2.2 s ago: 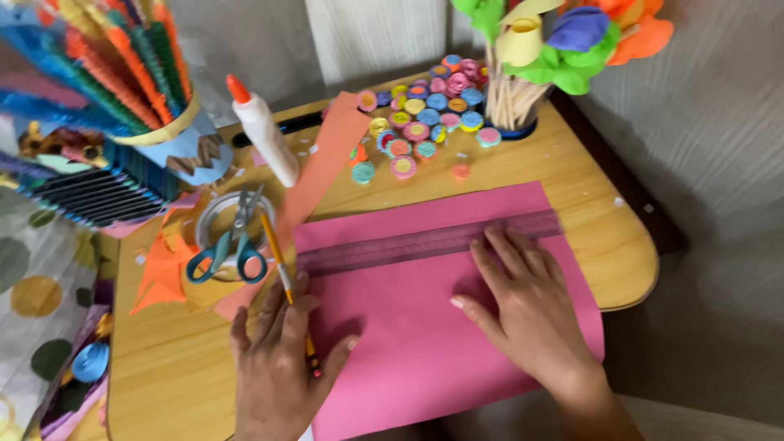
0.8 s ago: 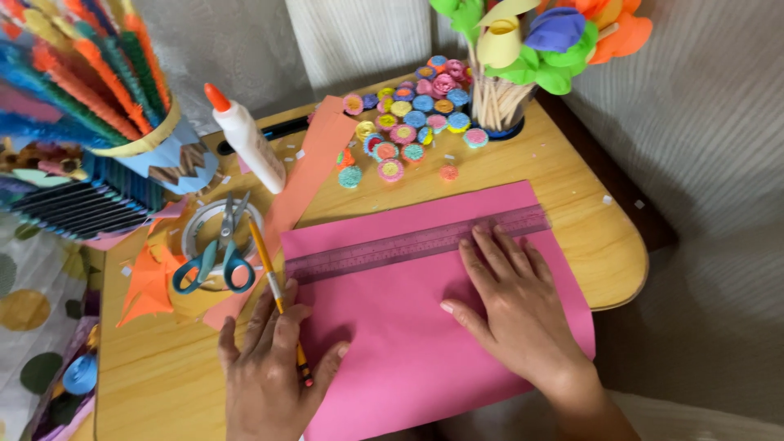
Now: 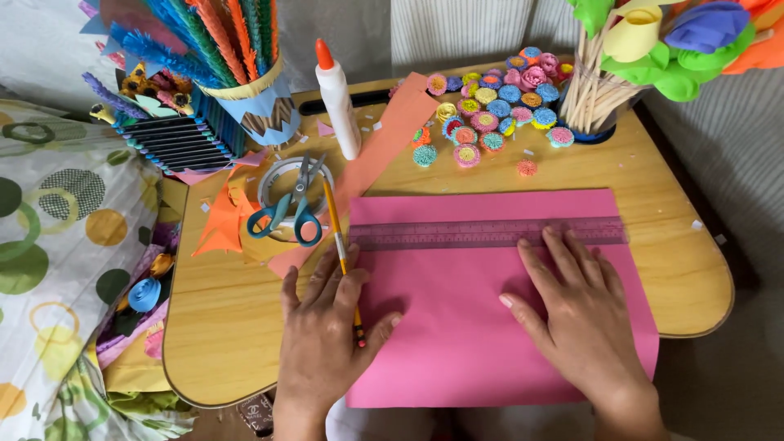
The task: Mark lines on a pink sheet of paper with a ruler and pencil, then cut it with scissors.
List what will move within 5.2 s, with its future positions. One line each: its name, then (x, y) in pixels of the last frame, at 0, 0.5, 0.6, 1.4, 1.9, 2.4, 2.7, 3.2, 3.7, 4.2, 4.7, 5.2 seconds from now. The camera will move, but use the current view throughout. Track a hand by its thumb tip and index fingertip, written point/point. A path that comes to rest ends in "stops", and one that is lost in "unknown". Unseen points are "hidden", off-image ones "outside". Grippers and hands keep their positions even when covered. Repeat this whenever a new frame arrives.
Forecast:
yellow pencil: (343, 262) (344, 262) (344, 261) (345, 259) (345, 261) (346, 261) (346, 258) (350, 257) (354, 258) (417, 275) (561, 247) (569, 244)
left hand: (399, 317)/(366, 282) (399, 317)/(367, 280) (400, 317)/(368, 280) (400, 316)/(368, 279) (402, 317)/(370, 281) (404, 317)/(369, 281) (407, 321)/(368, 282) (409, 316)/(371, 278) (409, 316)/(371, 278) (384, 273)/(408, 245) (571, 252)/(572, 238) (579, 245)/(578, 229)
right hand: (506, 299)/(524, 245) (508, 300)/(525, 245) (508, 300)/(526, 246) (504, 298)/(525, 241) (508, 301)/(525, 243) (509, 301)/(525, 245) (509, 301)/(529, 243) (554, 228)/(529, 233) (569, 259)/(445, 231) (547, 236)/(441, 236) (484, 209)/(455, 197) (484, 192)/(447, 238)

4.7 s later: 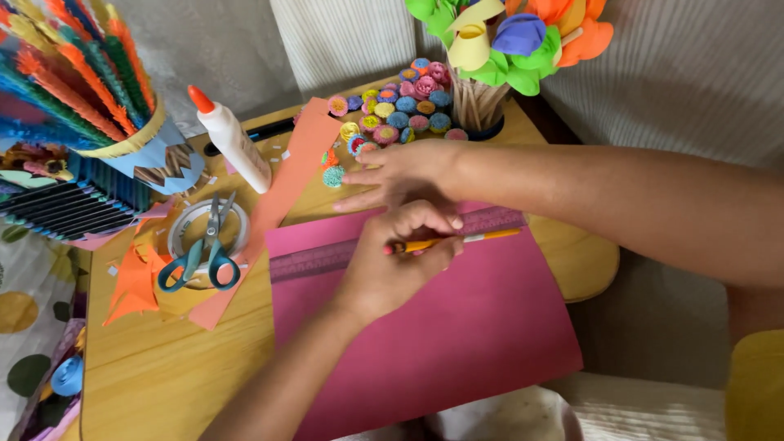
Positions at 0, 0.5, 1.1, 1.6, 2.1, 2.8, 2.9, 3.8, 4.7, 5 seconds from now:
yellow pencil: (453, 241) (466, 236) (432, 237) (271, 260) (157, 283) (265, 347) (278, 351) (257, 318) stops
clear plastic ruler: (398, 243) (399, 242) (398, 242) (401, 241) (409, 237) (401, 240) (404, 239) (413, 264) (402, 263) (397, 260)
pink sheet of paper: (413, 310) (413, 310) (413, 310) (413, 310) (413, 310) (413, 310) (413, 310) (407, 276) (404, 279) (401, 278)
left hand: (463, 244)/(460, 231) (475, 235)/(471, 221) (439, 232)/(433, 225) (283, 261)/(278, 257) (172, 291)/(172, 280) (318, 382)/(295, 346) (331, 379)/(308, 355) (319, 334)/(289, 316) (321, 348)/(286, 319) (321, 348)/(282, 317)
right hand: (402, 215)/(371, 208) (399, 198)/(372, 249) (404, 185)/(358, 219) (451, 261)/(362, 258) (476, 242)/(370, 248) (429, 276)/(391, 241) (428, 298)/(400, 245) (418, 348)/(410, 284) (411, 357)/(400, 286) (407, 354)/(397, 282)

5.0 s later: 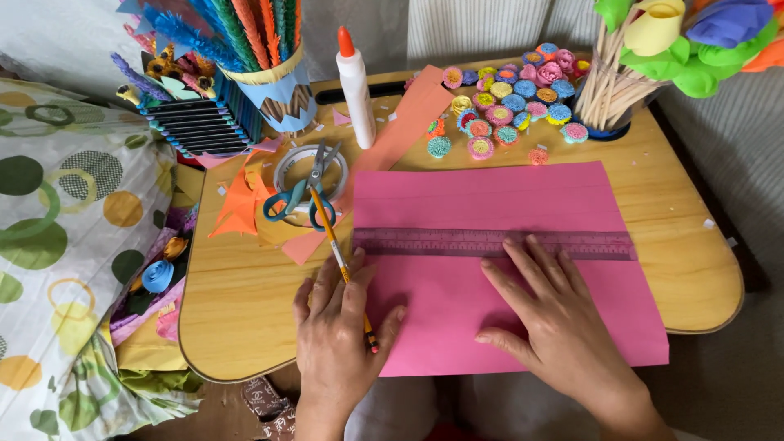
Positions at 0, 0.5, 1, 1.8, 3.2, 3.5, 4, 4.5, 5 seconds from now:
yellow pencil: (343, 268) (313, 266) (341, 266) (335, 281) (339, 254) stops
clear plastic ruler: (494, 244) (495, 242) (505, 252) (531, 271) (500, 243) (501, 242) (501, 242) (500, 240) (494, 235)
pink sheet of paper: (494, 262) (496, 265) (508, 275) (532, 291) (500, 267) stops
left hand: (400, 310)/(371, 271) (378, 292)/(344, 261) (392, 305)/(370, 269) (366, 284)/(369, 264) (389, 292)/(365, 255) (392, 293)/(367, 255) (392, 294)/(369, 257) (393, 297)/(371, 255) (387, 297)/(364, 254)
right hand: (479, 339)/(486, 266) (482, 340)/(489, 269) (485, 346)/(498, 279) (517, 368)/(524, 296) (483, 336)/(488, 266) (484, 336)/(488, 267) (485, 338)/(490, 267) (538, 313)/(553, 264) (534, 308)/(561, 254)

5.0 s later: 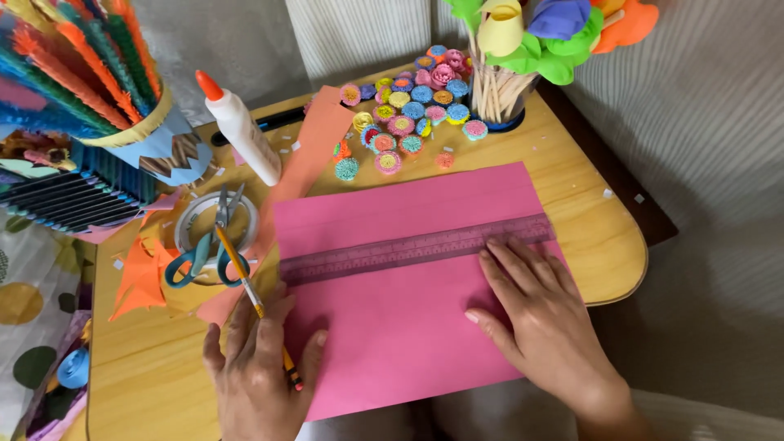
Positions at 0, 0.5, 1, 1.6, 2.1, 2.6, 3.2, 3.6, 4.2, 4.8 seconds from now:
right hand: (469, 314)/(483, 254) (469, 312)/(483, 252) (470, 314)/(482, 251) (466, 304)/(469, 248) (467, 304)/(468, 250) (467, 304)/(469, 250) (467, 303)/(471, 251) (468, 303)/(472, 251) (468, 303)/(470, 250) (478, 288)/(471, 250)

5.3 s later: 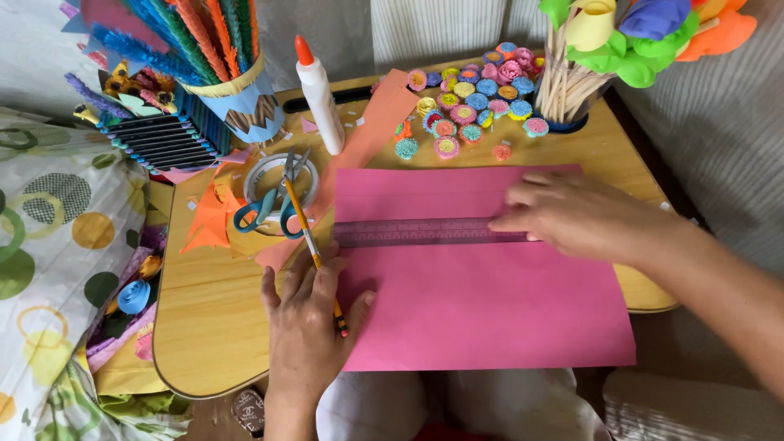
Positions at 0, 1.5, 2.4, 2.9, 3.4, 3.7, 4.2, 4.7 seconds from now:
yellow pencil: (315, 256) (528, 236) (510, 230) (433, 231) (310, 230) (254, 230) (228, 233) (287, 313)
left hand: (372, 298)/(345, 267) (534, 235)/(536, 220) (522, 228)/(523, 222) (441, 232)/(439, 231) (318, 238)/(318, 230) (259, 229)/(262, 237) (237, 234)/(238, 240) (341, 342)/(324, 308)
right hand: (535, 225)/(493, 229) (496, 208)/(410, 225) (505, 218)/(434, 211) (528, 245)/(428, 216) (532, 248)/(411, 218) (534, 236)/(409, 215) (536, 235)/(412, 216) (510, 245)/(443, 228)

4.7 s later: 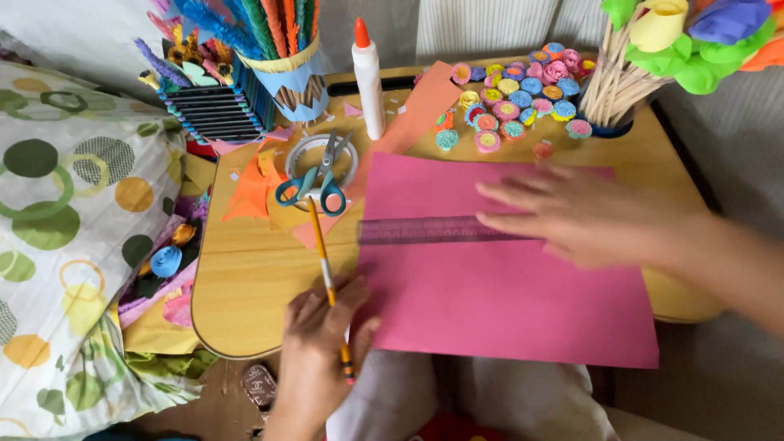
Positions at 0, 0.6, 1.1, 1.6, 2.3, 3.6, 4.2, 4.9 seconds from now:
yellow pencil: (330, 288) (342, 287) (342, 261) (342, 266) (342, 273) (343, 249) (339, 242) (345, 248)
clear plastic ruler: (492, 228) (503, 275) (507, 248) (504, 246) (509, 248) (498, 233) stops
pink sheet of paper: (500, 254) (502, 247) (502, 230) stops
left hand: (379, 322)/(366, 287) (394, 313)/(375, 291) (384, 288)/(373, 264) (379, 288)/(373, 265) (380, 298)/(373, 277) (385, 279)/(374, 246) (382, 275)/(371, 247) (387, 281)/(377, 246)
right hand: (549, 246)/(483, 222) (496, 385)/(496, 295) (483, 347)/(503, 266) (484, 347)/(501, 267) (490, 352)/(504, 272) (496, 323)/(531, 249) (500, 315)/(535, 245) (502, 320)/(534, 245)

